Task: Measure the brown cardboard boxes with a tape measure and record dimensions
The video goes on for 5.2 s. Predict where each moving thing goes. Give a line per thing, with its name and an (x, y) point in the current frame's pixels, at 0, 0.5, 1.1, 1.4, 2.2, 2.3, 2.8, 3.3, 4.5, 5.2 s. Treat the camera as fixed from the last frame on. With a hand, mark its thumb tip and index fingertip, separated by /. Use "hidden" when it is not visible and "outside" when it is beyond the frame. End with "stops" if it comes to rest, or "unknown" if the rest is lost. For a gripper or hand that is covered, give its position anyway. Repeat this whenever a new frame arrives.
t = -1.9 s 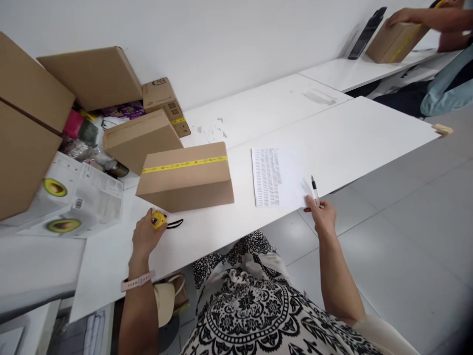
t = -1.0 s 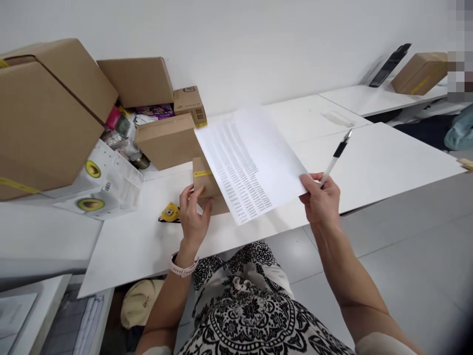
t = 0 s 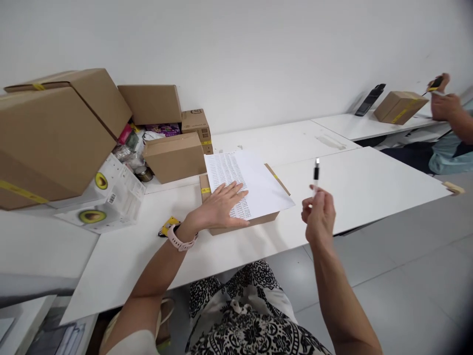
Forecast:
black and clear pen: (316, 178) (291, 148) (267, 169) (268, 172) (267, 168) stops
left hand: (249, 224)/(250, 194) (249, 215)/(248, 188) (248, 214)/(247, 191) (247, 209)/(247, 192) stops
right hand: (316, 189)/(310, 186) (285, 151)/(282, 144) (253, 156)/(255, 168) (244, 170)/(247, 170) (248, 179)/(255, 180) stops

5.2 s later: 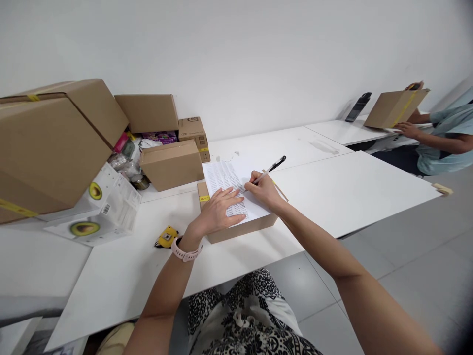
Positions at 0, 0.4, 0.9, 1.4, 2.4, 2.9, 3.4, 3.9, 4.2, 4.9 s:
white sheet of paper with writing: (239, 190) (239, 190) (239, 190) (239, 190) (245, 193) (248, 197) (250, 197) (250, 196) (252, 196) (251, 213)
black and clear pen: (265, 174) (267, 173) (266, 173) (267, 172) (290, 208) (294, 212) (295, 212) (292, 211) (291, 211) (297, 216)
left hand: (245, 216)/(244, 199) (245, 216)/(245, 200) (245, 216)/(243, 200) (245, 216)/(243, 199) (245, 216)/(245, 202) (208, 223)/(194, 200) (220, 233)/(210, 218) (218, 230)/(212, 219) (186, 237)/(179, 221) (176, 245)/(175, 229)
right hand: (248, 186)/(254, 186) (248, 185)/(255, 185) (248, 186)/(255, 186) (250, 185)/(256, 185) (277, 193)/(290, 199) (278, 197)/(289, 198) (279, 196)/(287, 198) (277, 195)/(285, 196) (277, 194)/(285, 196) (281, 198)/(290, 199)

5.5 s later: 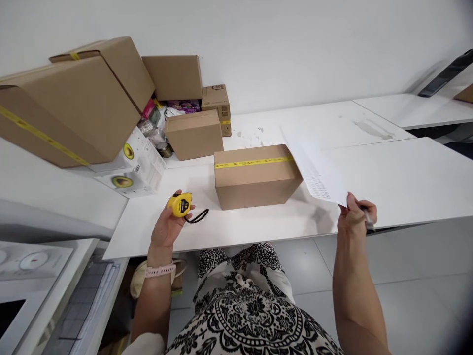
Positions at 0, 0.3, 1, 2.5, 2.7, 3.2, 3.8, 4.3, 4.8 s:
brown cardboard box with yellow tape: (256, 177) (256, 177) (256, 177) (247, 176) (241, 178) stops
white sheet of paper with writing: (314, 172) (323, 185) (318, 185) stops
black and clear pen: (367, 215) (353, 217) (296, 191) hidden hidden (288, 202) stops
yellow tape measure: (181, 205) (198, 213) (218, 221) (212, 207) (224, 216) (229, 227) (193, 173) stops
left hand: (173, 207)/(179, 193) (191, 217)/(199, 199) (212, 228)/(220, 208) (207, 214)/(212, 181) (222, 227)/(220, 182) (229, 239)/(235, 197) (192, 168)/(191, 167) stops
right hand: (347, 193)/(362, 202) (352, 209)/(357, 211) (302, 184)/(295, 184) (285, 177)/(287, 174) (278, 181)/(274, 179) (240, 220)/(243, 222) (283, 154)/(292, 163) (272, 158)/(280, 165) (270, 159)/(277, 166)

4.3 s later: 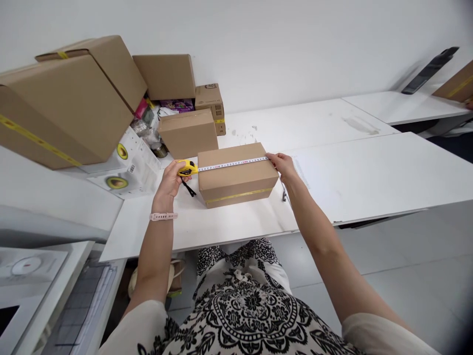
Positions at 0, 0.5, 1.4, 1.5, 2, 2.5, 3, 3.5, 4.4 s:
yellow tape measure: (187, 169) (186, 169) (187, 168) (188, 168) (189, 169) (190, 170) (189, 171) (189, 166) (247, 223)
left hand: (186, 164)/(185, 164) (187, 164)/(188, 164) (194, 176)/(193, 170) (194, 176)/(195, 171) (194, 178)/(196, 173) (194, 177)/(197, 173) (195, 178)/(197, 173) (196, 172)/(197, 166) (241, 208)/(250, 207)
right hand: (265, 155)/(273, 161) (263, 156)/(271, 162) (263, 157)/(271, 163) (263, 157)/(271, 163) (264, 157)/(271, 163) (264, 157)/(270, 163) (264, 157)/(272, 164) (279, 126)/(289, 134) (229, 143)/(233, 141)

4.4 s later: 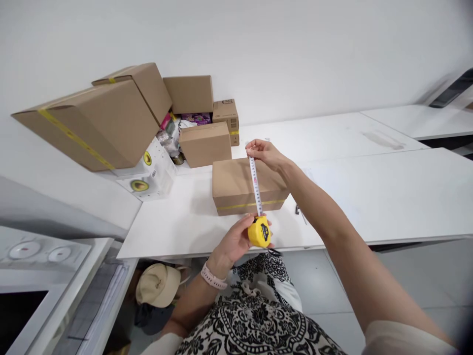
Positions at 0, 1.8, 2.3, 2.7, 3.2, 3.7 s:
yellow tape measure: (259, 232) (262, 233) (262, 234) (262, 234) (257, 234) (213, 250)
left hand: (254, 216)/(263, 216) (259, 213)/(261, 215) (260, 214)/(261, 215) (260, 214)/(261, 215) (259, 216)/(260, 219) (213, 228)/(212, 237)

